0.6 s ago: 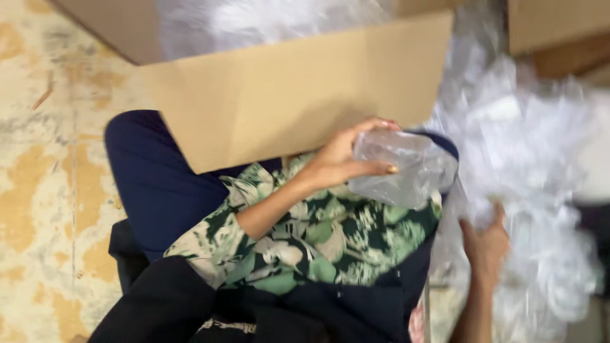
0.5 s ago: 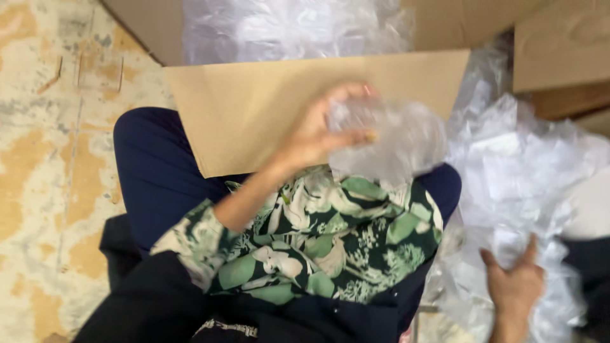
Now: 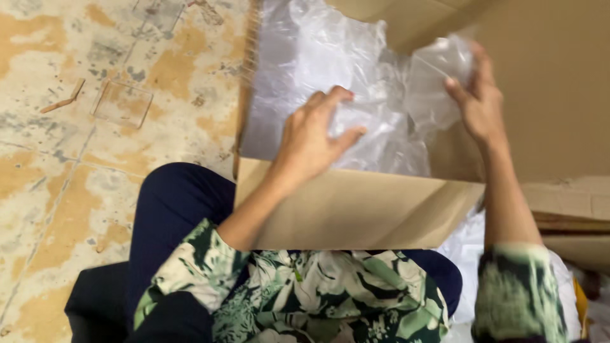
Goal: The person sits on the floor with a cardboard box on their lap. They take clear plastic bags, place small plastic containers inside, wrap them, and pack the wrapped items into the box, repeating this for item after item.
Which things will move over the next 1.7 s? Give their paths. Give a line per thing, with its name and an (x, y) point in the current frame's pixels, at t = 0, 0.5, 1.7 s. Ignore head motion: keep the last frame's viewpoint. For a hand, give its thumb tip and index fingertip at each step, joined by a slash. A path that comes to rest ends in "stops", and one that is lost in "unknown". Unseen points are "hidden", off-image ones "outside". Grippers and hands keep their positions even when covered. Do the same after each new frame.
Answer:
clear plastic-wrapped container: (367, 129) (363, 95) hidden
left hand: (361, 125)/(349, 91) (362, 110)/(335, 74) (331, 131)/(319, 109)
right hand: (447, 88)/(471, 54) (387, 96)/(389, 55) (482, 216)/(482, 217)

